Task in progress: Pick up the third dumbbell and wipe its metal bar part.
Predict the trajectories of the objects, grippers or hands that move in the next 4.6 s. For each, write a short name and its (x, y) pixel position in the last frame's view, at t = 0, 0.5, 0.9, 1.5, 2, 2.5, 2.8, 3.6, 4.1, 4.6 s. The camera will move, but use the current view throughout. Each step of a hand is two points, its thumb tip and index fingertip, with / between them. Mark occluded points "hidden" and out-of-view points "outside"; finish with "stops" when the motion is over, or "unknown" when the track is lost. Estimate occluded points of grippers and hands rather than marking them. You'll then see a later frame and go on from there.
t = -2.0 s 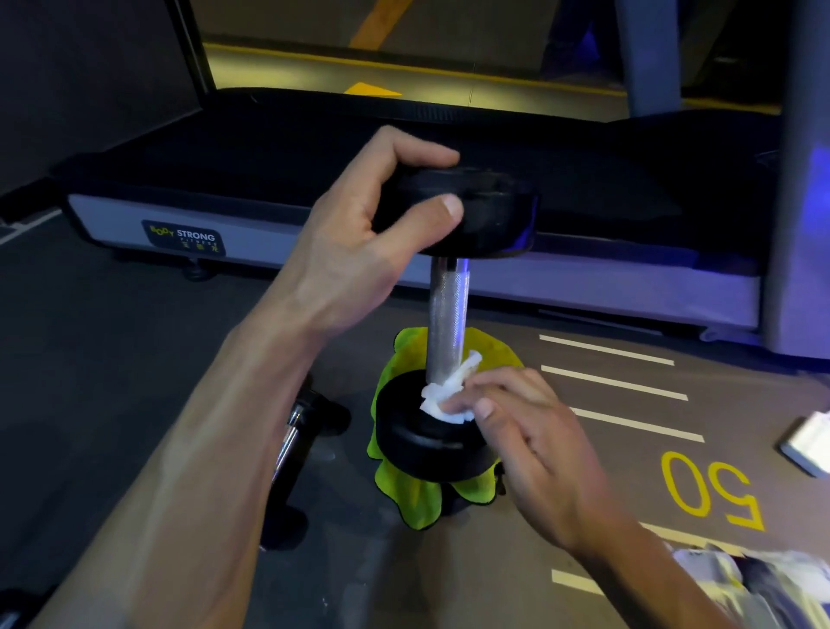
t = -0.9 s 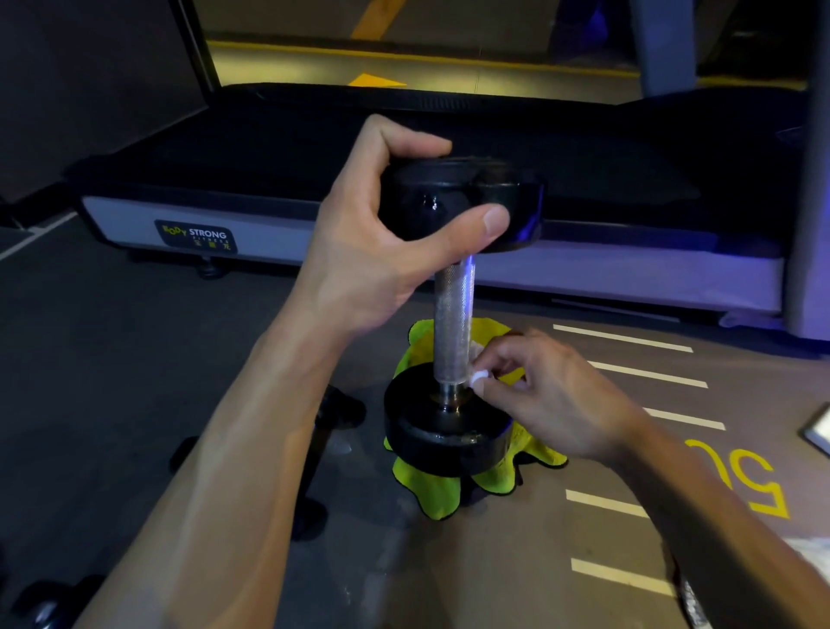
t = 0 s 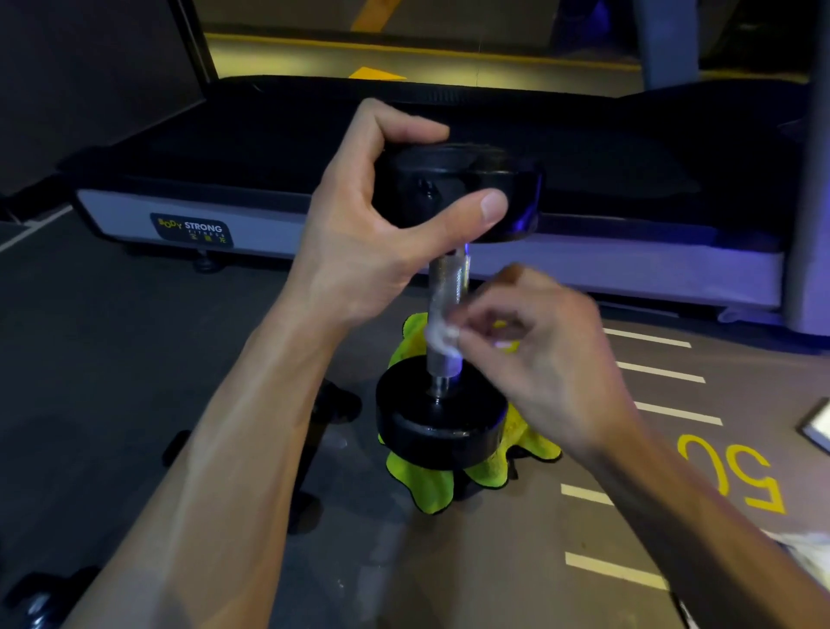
white wet wipe: (442, 337) (437, 289) (461, 349) (437, 344) (446, 295) (449, 309) (448, 300) (447, 386) (471, 385) (462, 392)
left hand: (487, 200)/(432, 150) (493, 195)/(438, 148) (495, 191)/(440, 147) (493, 190)/(438, 148) (493, 192)/(440, 148) (484, 183)/(431, 144) (480, 191)/(431, 145) (467, 206)/(418, 156) stops
right hand: (456, 331)/(453, 328) (463, 297)/(461, 302) (478, 281)/(474, 282) (437, 366)/(426, 356) (448, 340)/(426, 302) (430, 374)/(452, 297) (442, 329)/(442, 264) (476, 375)/(448, 399) (483, 371)/(462, 397) (470, 406)/(440, 383)

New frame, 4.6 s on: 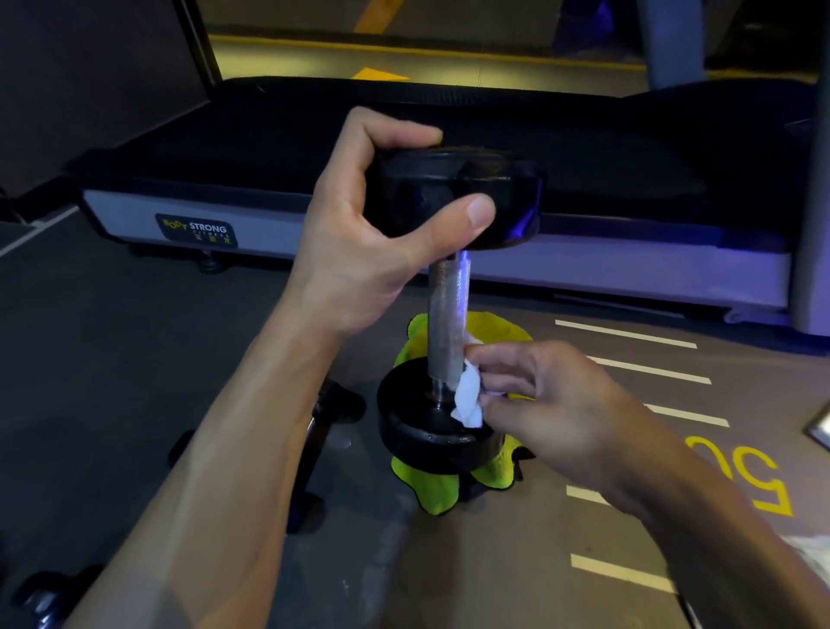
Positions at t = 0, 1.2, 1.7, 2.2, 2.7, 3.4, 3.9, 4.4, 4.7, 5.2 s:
white wet wipe: (468, 393) (504, 305) (468, 287) (447, 321) (481, 252) (444, 280) (439, 380) (461, 383) (458, 380) (435, 374)
left hand: (472, 204)/(425, 154) (477, 201)/(428, 151) (471, 199)/(421, 154) (460, 190)/(411, 150) (457, 189)/(411, 147) (460, 196)/(414, 154) (457, 203)/(410, 159) (474, 222)/(428, 162) (476, 211)/(431, 159) (432, 205)/(477, 241)
right hand: (477, 407)/(446, 384) (500, 305)/(522, 287) (464, 305)/(466, 299) (444, 362)/(434, 306) (434, 351)/(423, 277) (463, 249)/(460, 246) (428, 384)/(442, 367) (457, 396)/(455, 375) (448, 388)/(447, 369) (429, 365)/(419, 351)

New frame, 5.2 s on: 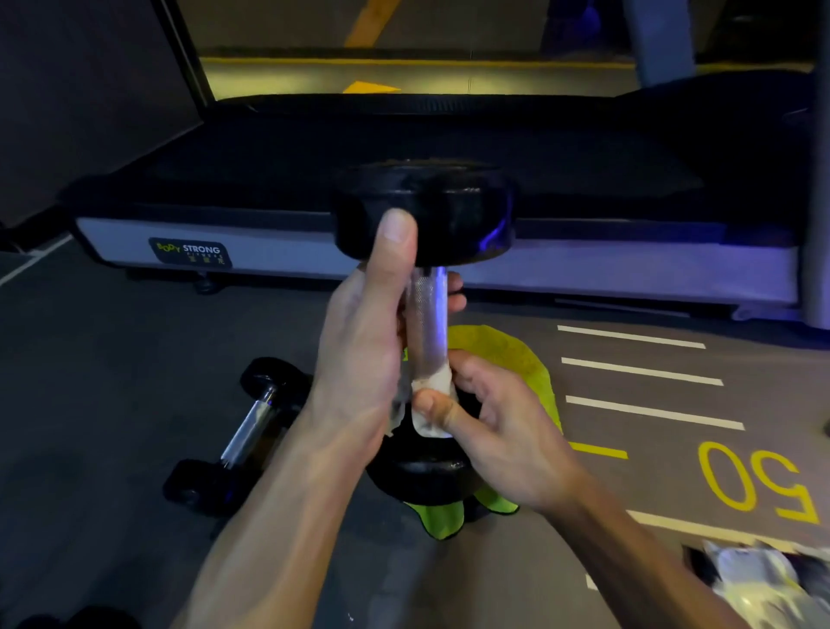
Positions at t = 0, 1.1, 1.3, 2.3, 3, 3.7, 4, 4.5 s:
black dumbbell with straight metal bar: (428, 327) (464, 302) (466, 303) (469, 296) (460, 288) (463, 288) (461, 293) (465, 302)
white wet wipe: (429, 399) (500, 365) (514, 350) (483, 346) (450, 274) (431, 337) (441, 372) (493, 370)
left hand: (409, 228)/(463, 259) (422, 147)/(459, 143) (431, 146)/(464, 142) (433, 138)/(468, 135) (423, 128)/(457, 127) (435, 135)/(467, 130) (430, 138)/(463, 129) (436, 147)/(470, 132)
right hand: (422, 390)/(412, 375) (491, 357)/(476, 348) (500, 345)/(500, 352) (488, 362)/(470, 362) (452, 338)/(449, 278) (445, 393)/(445, 366) (470, 408)/(454, 389) (488, 447)/(473, 401)

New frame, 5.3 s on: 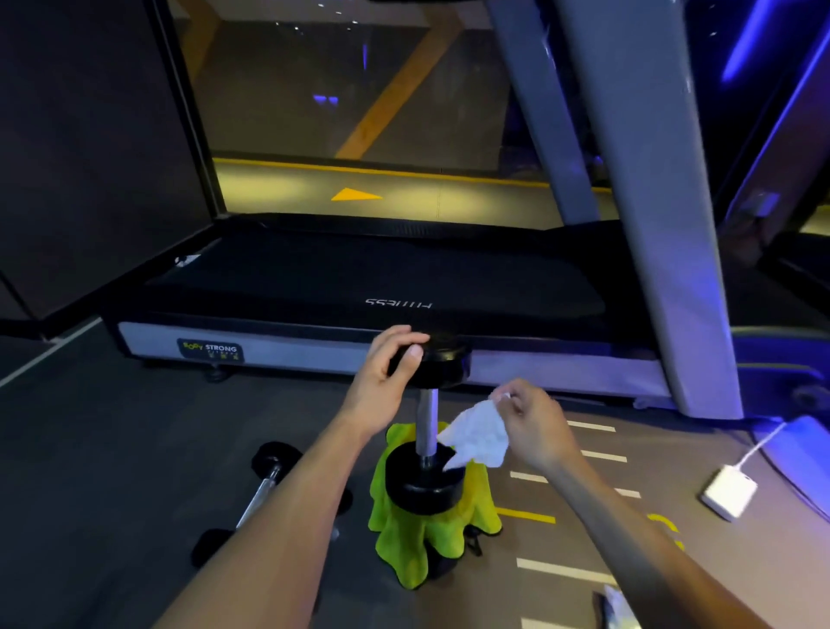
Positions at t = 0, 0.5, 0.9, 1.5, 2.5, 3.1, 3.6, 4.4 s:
white wet wipe: (475, 436) (481, 449) (441, 436) (428, 440) (416, 437) (430, 398) (424, 420) (416, 453)
left hand: (418, 349)/(431, 342) (417, 352)/(428, 344) (417, 350)/(426, 342) (418, 350)/(429, 340) (411, 350)/(421, 339) (411, 351)/(421, 340) (416, 353)/(426, 342) (397, 349)/(405, 337)
right hand: (502, 400)/(493, 408) (503, 429)/(501, 425) (471, 398)/(440, 414) (432, 400)/(414, 424) (413, 429)/(418, 430) (415, 399)/(410, 383) (419, 383)/(416, 375) (411, 453)/(422, 443)

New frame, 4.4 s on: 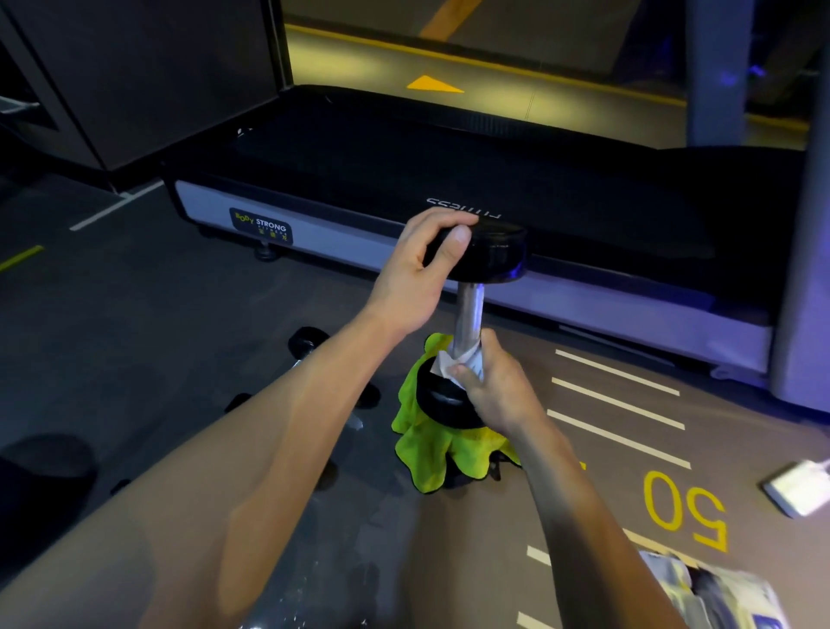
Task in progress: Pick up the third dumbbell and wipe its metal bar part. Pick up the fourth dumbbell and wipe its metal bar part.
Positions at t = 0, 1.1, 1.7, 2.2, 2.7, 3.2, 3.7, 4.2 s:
black dumbbell with straight metal bar: (468, 320) (476, 330) (465, 332) (457, 329) (432, 309) (239, 353) (213, 376) (214, 388)
white wet wipe: (458, 364) (508, 334) (480, 311) (475, 368) (461, 356) (311, 406) (289, 426) (281, 428)
left hand: (462, 235)/(475, 222) (481, 239)/(493, 229) (480, 246)/(491, 233) (460, 250)/(436, 206) (426, 314)/(443, 314) (239, 344)/(250, 358) (219, 370)/(211, 386) (210, 393)/(211, 385)
right hand: (452, 363)/(467, 355) (526, 310)/(508, 334) (493, 305)/(469, 290) (466, 368)/(465, 363) (461, 349)/(448, 348) (315, 400)/(305, 412) (293, 420)/(280, 414) (286, 418)/(275, 419)

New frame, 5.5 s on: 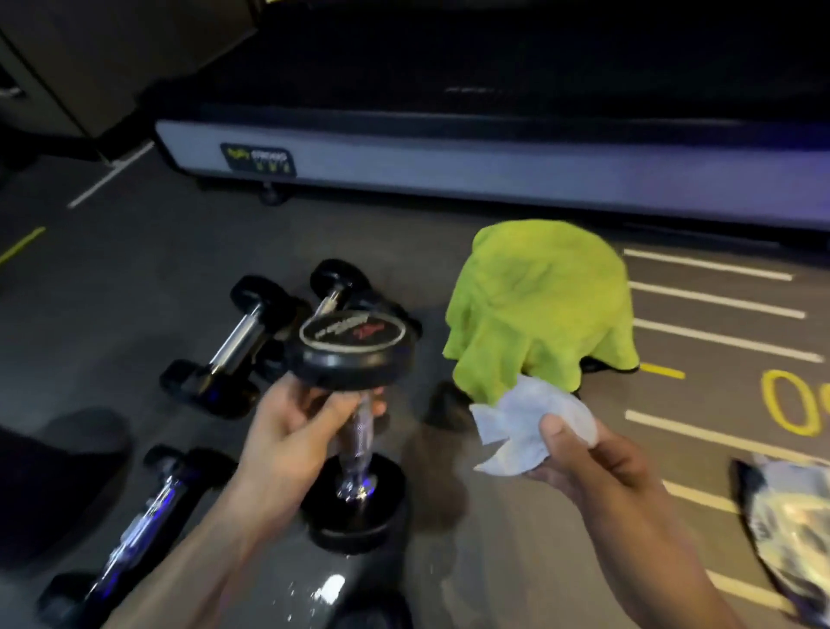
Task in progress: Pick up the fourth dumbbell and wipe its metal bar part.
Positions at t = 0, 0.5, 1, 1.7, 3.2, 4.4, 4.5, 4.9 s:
small black dumbbell with contoured chrome bar: (355, 434) (587, 169) (568, 189) (574, 175) (574, 176) (578, 167) stops
white wet wipe: (529, 425) (686, 328) (600, 253) (589, 254) (543, 255) (570, 157) (585, 128) (569, 138)
left hand: (355, 395)/(362, 383) (592, 108)/(584, 98) (575, 141)/(518, 104) (582, 125)/(569, 46) (585, 124)/(578, 44) (553, 73)/(588, 39) (556, 74)/(591, 39) (573, 70)/(607, 37)
right hand: (549, 423)/(523, 407) (686, 334)/(687, 301) (594, 261)/(580, 266) (598, 233)/(586, 231) (569, 248)/(545, 239) (578, 215)/(590, 144) (590, 174)/(604, 114) (599, 184)/(605, 114)

